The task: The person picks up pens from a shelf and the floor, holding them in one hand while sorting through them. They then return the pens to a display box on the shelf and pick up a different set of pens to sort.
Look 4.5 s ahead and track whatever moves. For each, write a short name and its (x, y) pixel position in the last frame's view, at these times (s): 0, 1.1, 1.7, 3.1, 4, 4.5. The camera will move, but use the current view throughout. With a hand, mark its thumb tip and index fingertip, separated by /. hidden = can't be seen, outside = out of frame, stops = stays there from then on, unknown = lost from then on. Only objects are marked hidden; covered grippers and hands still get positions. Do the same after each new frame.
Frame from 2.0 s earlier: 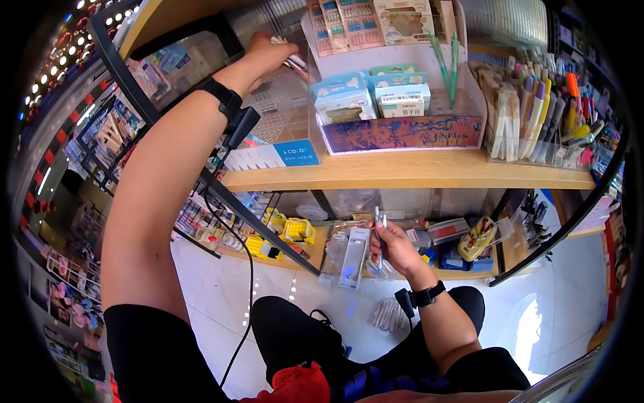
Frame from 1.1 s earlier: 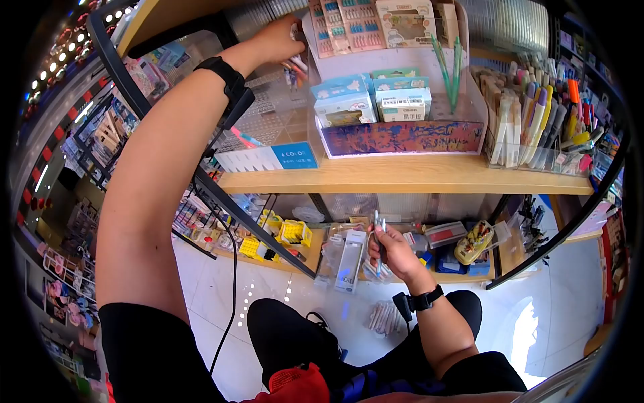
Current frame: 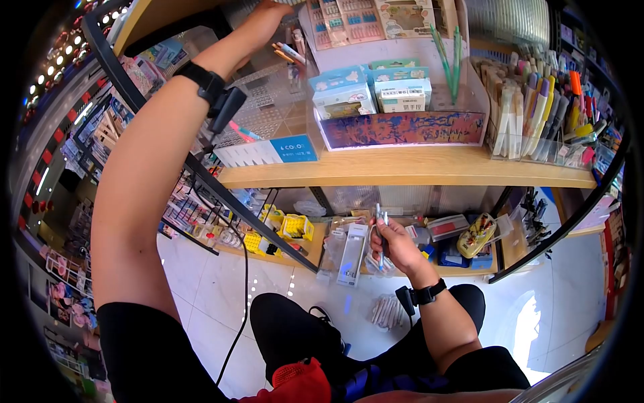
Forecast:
pale gray-blue pen: (379, 227) (380, 228) (381, 227) (391, 225) (377, 224) (245, 86)
left hand: (288, 4)/(284, 3) (296, 26)/(292, 14) (274, 10)/(274, 17) outside (377, 223)/(376, 215) (214, 69)/(226, 56)
right hand: (379, 218)/(370, 223) (380, 219)/(372, 223) (382, 218)/(373, 224) (397, 219)/(380, 215) (377, 234)/(365, 235) (386, 225)/(370, 216)

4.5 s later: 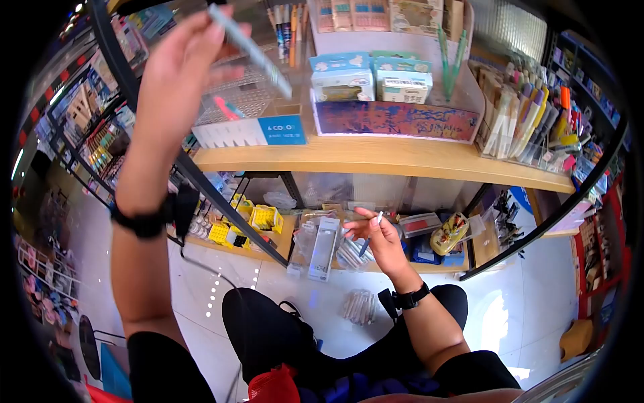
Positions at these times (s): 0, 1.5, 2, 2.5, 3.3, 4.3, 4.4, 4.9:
blue pen with white tip: (369, 236) (361, 243) (360, 240) (268, 28) (285, 46) (278, 48) stops
left hand: (222, 25)/(234, 16) (343, 229)/(330, 215) (345, 252)/(346, 244) (262, 13)/(261, 14) (286, 32)/(272, 32) (493, 364)/(512, 340) (507, 374)/(528, 349) outside
right hand: (372, 217)/(354, 207) (366, 215)/(352, 222) (360, 238)/(345, 229) (386, 222)/(364, 227) (377, 224)/(364, 232) (374, 226)/(383, 238) (373, 229)/(384, 241) (391, 232)/(401, 247)

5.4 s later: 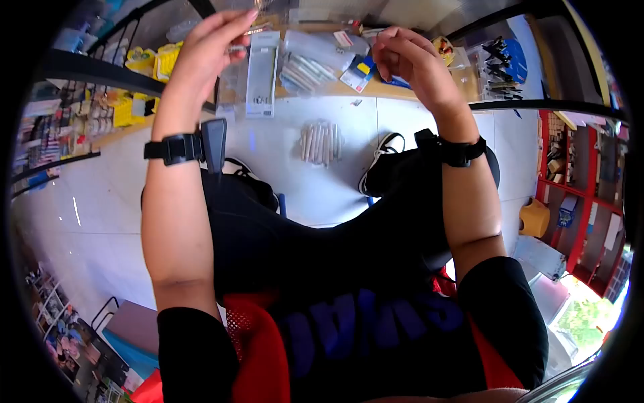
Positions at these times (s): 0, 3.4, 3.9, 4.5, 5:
bunch of pastel pens in clear cases: hidden hidden hidden (322, 102) (315, 79)

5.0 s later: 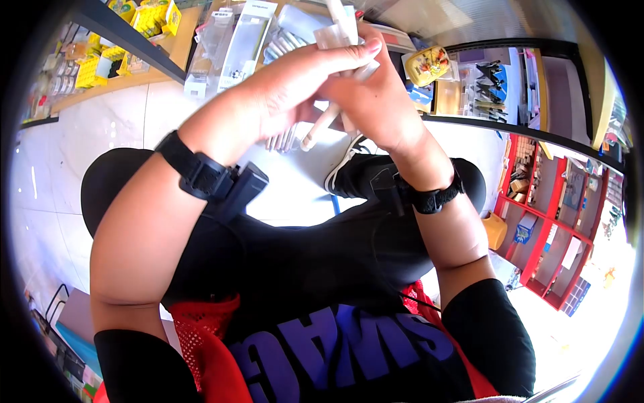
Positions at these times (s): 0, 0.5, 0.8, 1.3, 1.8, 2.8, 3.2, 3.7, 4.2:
bunch of pastel pens in clear cases: (342, 50) (328, 44) (327, 61) (331, 77) (348, 83) (338, 52) (346, 78) (356, 80) (354, 70)
left hand: (377, 50)/(369, 64) (363, 29)/(368, 46) (348, 16)/(359, 29) (373, 59)/(368, 71) (397, 92)/(387, 82) (369, 68)/(361, 49) (367, 92)/(376, 66) (367, 99)/(373, 82) (375, 92)/(391, 68)
right hand: (318, 78)/(337, 32) (330, 95)/(366, 15) (366, 75)/(356, 44) (399, 32)/(380, 69) (408, 30)/(394, 9) (415, 36)/(368, 13) (367, 50)/(320, 38) (362, 57)/(336, 80) (376, 50)/(320, 57)

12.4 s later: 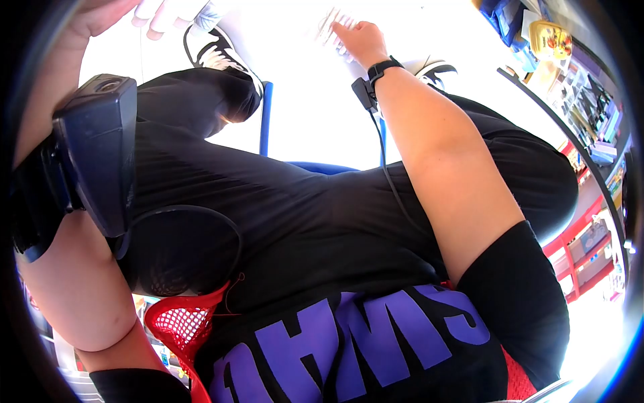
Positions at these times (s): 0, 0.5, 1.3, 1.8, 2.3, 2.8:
bunch of pastel pens in clear cases: hidden hidden (583, 180) (579, 71) (594, 109) (597, 99)
pale green pen: hidden hidden (580, 176) (623, 168) hidden (621, 185)
right hand: (336, 27)/(348, 34) outside unknown

